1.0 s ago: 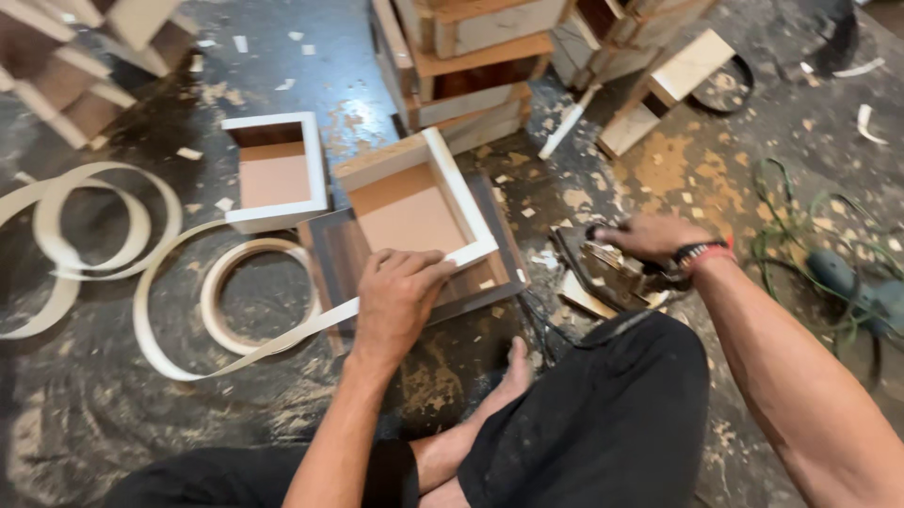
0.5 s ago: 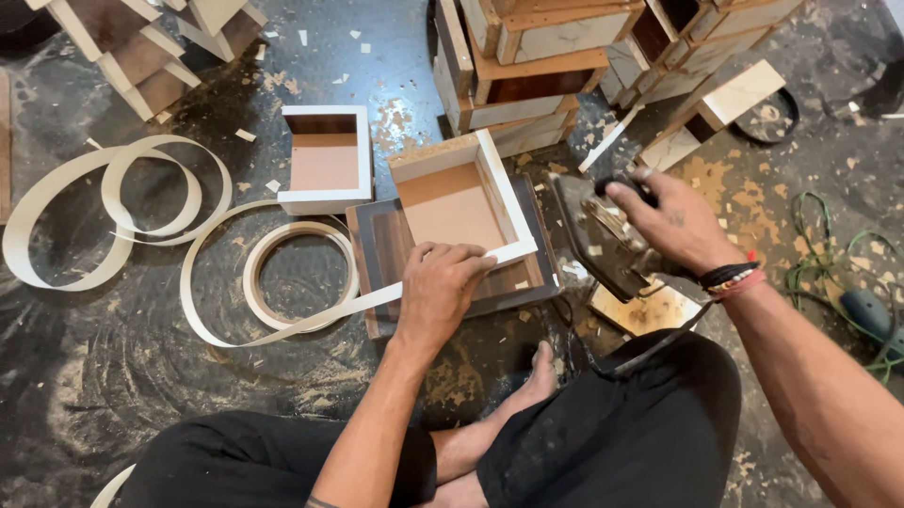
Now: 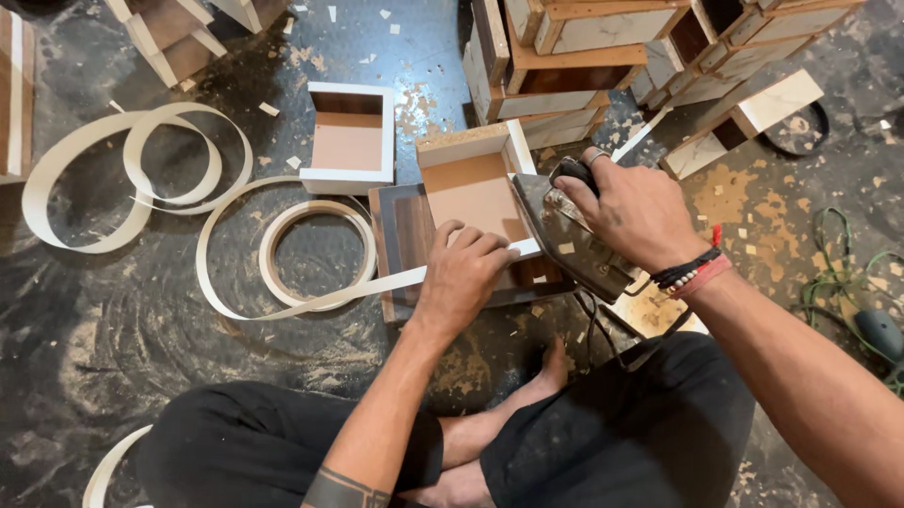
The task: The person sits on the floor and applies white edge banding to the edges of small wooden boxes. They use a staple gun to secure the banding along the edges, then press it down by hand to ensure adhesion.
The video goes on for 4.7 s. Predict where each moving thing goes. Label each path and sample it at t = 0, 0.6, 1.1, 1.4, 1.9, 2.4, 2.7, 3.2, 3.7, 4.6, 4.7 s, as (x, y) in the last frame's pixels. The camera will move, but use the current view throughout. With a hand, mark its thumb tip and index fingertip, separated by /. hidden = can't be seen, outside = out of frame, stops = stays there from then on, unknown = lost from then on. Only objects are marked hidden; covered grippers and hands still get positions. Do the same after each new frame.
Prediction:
metal clothes iron with black handle: (576, 237) (508, 259) (484, 267) stops
long white edge banding strip: (206, 289) (200, 297) (208, 303) (206, 302) (206, 303) (208, 300) (174, 262) (178, 257) (179, 267) (204, 304) (177, 308)
left hand: (501, 265)/(512, 256) (453, 279)/(449, 269) (443, 268)/(436, 270) (456, 266)/(443, 271) (453, 266)/(443, 271) (456, 255)/(448, 243) (438, 274)/(449, 263) (431, 280)/(442, 269) (432, 272)/(432, 266) (400, 291)/(402, 278) (367, 285)/(363, 267)
right hand: (561, 181)/(592, 174) (484, 203)/(516, 200) (465, 212)/(503, 205) (472, 211)/(513, 204) (475, 208)/(514, 201) (474, 208)/(513, 206) (472, 208)/(511, 206) (470, 210)/(506, 207) stops

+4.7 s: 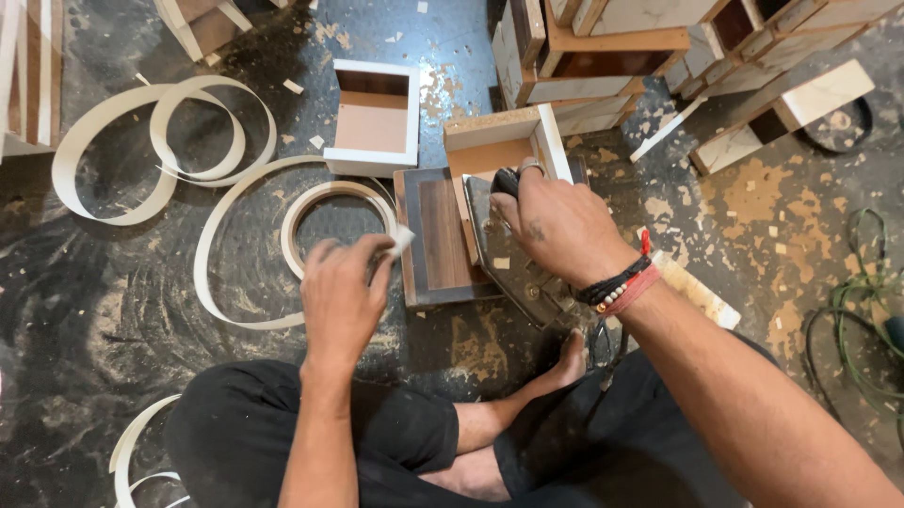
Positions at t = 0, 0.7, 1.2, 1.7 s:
metal clothes iron with black handle: (517, 251) (607, 249) (666, 269) (704, 274)
long white edge banding strip: (202, 282) (220, 276) stops
left hand: (390, 267)/(386, 249) (499, 260)/(495, 237) (496, 260)/(493, 240) (484, 249)/(479, 239)
right hand: (495, 196)/(533, 197) (600, 179)/(638, 180) (645, 232)/(665, 231) (577, 181)/(582, 172)

